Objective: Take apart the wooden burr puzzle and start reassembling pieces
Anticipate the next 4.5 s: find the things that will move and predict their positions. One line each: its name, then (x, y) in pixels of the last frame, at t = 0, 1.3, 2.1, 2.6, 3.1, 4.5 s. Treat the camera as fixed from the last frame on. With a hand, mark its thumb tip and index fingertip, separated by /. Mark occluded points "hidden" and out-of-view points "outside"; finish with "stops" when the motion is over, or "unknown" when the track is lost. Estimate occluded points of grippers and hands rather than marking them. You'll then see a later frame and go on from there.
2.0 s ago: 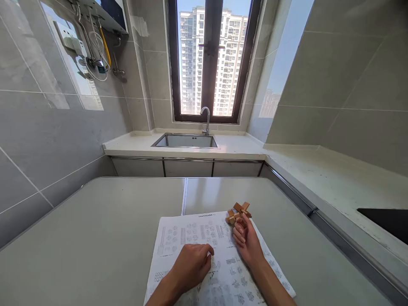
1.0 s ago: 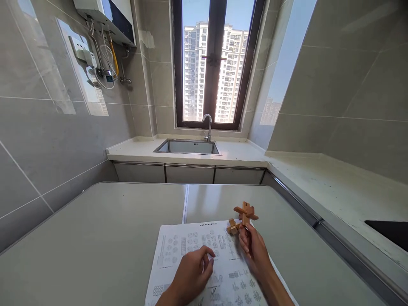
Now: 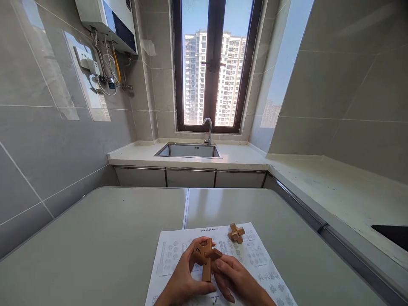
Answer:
flat notched wooden puzzle slat: (202, 253) (207, 256) (203, 263) (202, 260) (198, 256) hidden
flat slotted wooden puzzle slat: (207, 259) (207, 260) (208, 259) (206, 259) (207, 255) (212, 246)
flat notched wooden puzzle slat: (214, 254) (209, 256) (213, 258) (213, 257) (212, 256) (214, 246)
left hand: (212, 294)/(209, 242) (208, 274)/(208, 238) (209, 276)/(210, 238) (204, 272)/(210, 239) (212, 275)/(203, 231) (178, 252)/(185, 230)
right hand: (216, 261)/(213, 274) (214, 260)/(211, 254) (220, 255)/(214, 252) (216, 254)/(219, 266) (218, 255)/(217, 265) (224, 245)/(220, 255)

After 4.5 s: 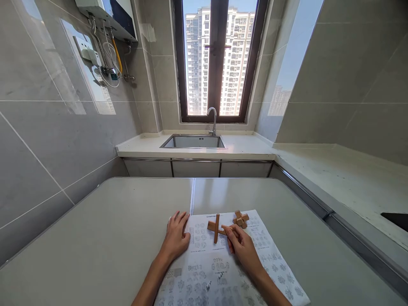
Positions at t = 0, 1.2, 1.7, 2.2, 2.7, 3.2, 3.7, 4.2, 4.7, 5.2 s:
flat slotted wooden puzzle slat: (217, 229) (204, 236) (203, 234) (199, 233) (183, 219) (196, 228) (202, 234) (207, 240) (191, 234) (179, 229)
flat notched wooden puzzle slat: (219, 229) (215, 237) (214, 235) (212, 236) (215, 229) (215, 244) (212, 246) (210, 245) (193, 227) (186, 230)
left hand: (185, 234)/(191, 216) (202, 226)/(206, 220) (202, 226)/(205, 218) (200, 225)/(203, 216) (184, 214)/(187, 206) (201, 226)/(200, 225) (205, 232)/(207, 232) (216, 251)/(221, 237) (193, 228)/(197, 221) (214, 250)/(222, 245)
right hand: (227, 228)/(224, 237) (222, 233)/(221, 244) (223, 233)/(221, 244) (221, 235)/(222, 246) (226, 230)/(226, 242) (221, 233)/(223, 246) (218, 237)/(216, 233) (219, 241)/(213, 237) (220, 241)/(217, 239) (221, 245)/(216, 244)

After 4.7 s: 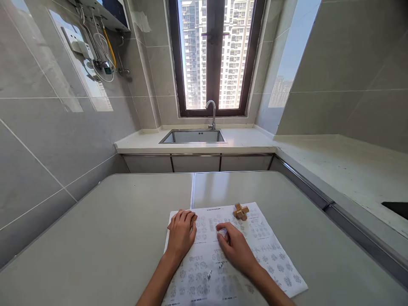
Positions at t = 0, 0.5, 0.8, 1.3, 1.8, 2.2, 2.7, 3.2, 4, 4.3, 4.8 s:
flat slotted wooden puzzle slat: (191, 227) (179, 223) stops
flat notched wooden puzzle slat: (193, 220) (186, 224) stops
chunky wooden block burr puzzle: (241, 212) (241, 212) (241, 212) (241, 212) (241, 212) (241, 212) (241, 212) (241, 213) (215, 224) (211, 229) (213, 234)
left hand: (193, 221)/(197, 215) (214, 241)/(221, 236) (215, 246)/(225, 239) (215, 246)/(224, 238) (216, 245)/(224, 238) (216, 245)/(224, 237) (216, 245)/(223, 233) (215, 245)/(223, 244) (217, 237)/(212, 219) (215, 234)/(216, 222) (223, 254)/(218, 223)
right hand: (220, 234)/(216, 232) (221, 237)/(216, 236) (222, 240)/(216, 240) (221, 239)/(216, 240) (222, 240)/(215, 240) (220, 236)/(216, 237) (221, 232)/(219, 233) (229, 224)/(238, 210) (221, 228)/(222, 232) (221, 233)/(217, 233) (217, 240)/(212, 243)

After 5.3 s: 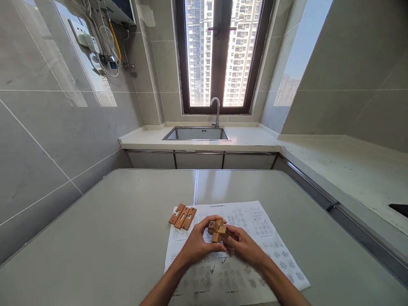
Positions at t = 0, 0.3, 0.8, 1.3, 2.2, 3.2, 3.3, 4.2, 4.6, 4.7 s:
chunky wooden block burr puzzle: (218, 230) (221, 237) (221, 236) (221, 232) (218, 227) (216, 225) (216, 225) (216, 223) stops
left hand: (228, 253)/(223, 220) (227, 261)/(228, 227) (232, 262)/(227, 224) (234, 248)/(224, 218) (224, 231)/(223, 220) (224, 231)/(223, 221) (224, 231)/(223, 221) (222, 229)/(218, 216) (223, 228)/(219, 220) (222, 228)/(218, 220)
right hand: (222, 235)/(218, 239) (224, 245)/(227, 261) (218, 243)/(221, 246) (221, 235)/(223, 238) (218, 233)/(224, 231) (223, 229)/(223, 230) (223, 229)/(223, 230) (224, 226)/(221, 227) stops

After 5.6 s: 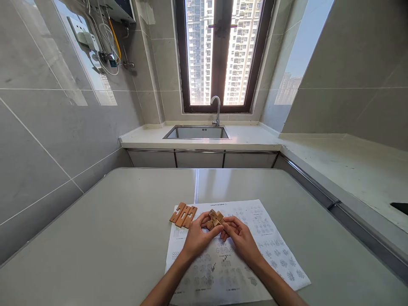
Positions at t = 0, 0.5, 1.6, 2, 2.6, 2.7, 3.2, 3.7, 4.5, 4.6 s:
chunky wooden block burr puzzle: (215, 221) (216, 222) (216, 221) (220, 221) (219, 221) (219, 221) (223, 234) (223, 233) (224, 224) (224, 227)
left hand: (223, 227)/(219, 216) (224, 227)/(219, 216) (220, 224)/(219, 216) (222, 227)/(221, 211) (218, 223)/(216, 216) (217, 224)/(215, 216) (220, 229)/(224, 224) (220, 226)/(225, 221) (225, 234)/(225, 226) (222, 228)/(223, 226)
right hand: (225, 223)/(222, 223) (225, 224)/(223, 223) (220, 231)/(220, 235) (227, 224)/(225, 234) (224, 227)/(222, 214) (224, 227)/(222, 216) (220, 240)/(224, 243) (218, 237)/(222, 243) (227, 224)/(225, 221) (227, 226)/(224, 223)

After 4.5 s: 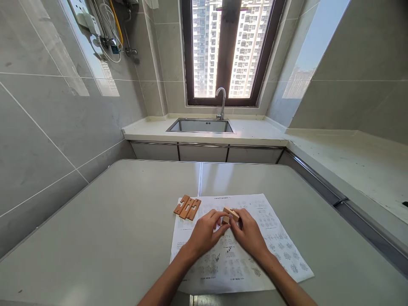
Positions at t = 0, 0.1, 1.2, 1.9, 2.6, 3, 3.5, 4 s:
left hand: (229, 226)/(229, 218) (226, 220)/(226, 219) (226, 219)/(227, 221) (224, 215)/(225, 218) (225, 213)/(224, 219) (233, 223)/(227, 225) (235, 228)/(227, 231) (225, 214)/(224, 217)
right hand: (231, 216)/(229, 213) (230, 219)/(227, 215) (222, 231)/(224, 219) (225, 225)/(224, 214) (231, 217)/(229, 209) (240, 211)/(232, 206) (242, 212)/(230, 207) (235, 219)/(228, 206)

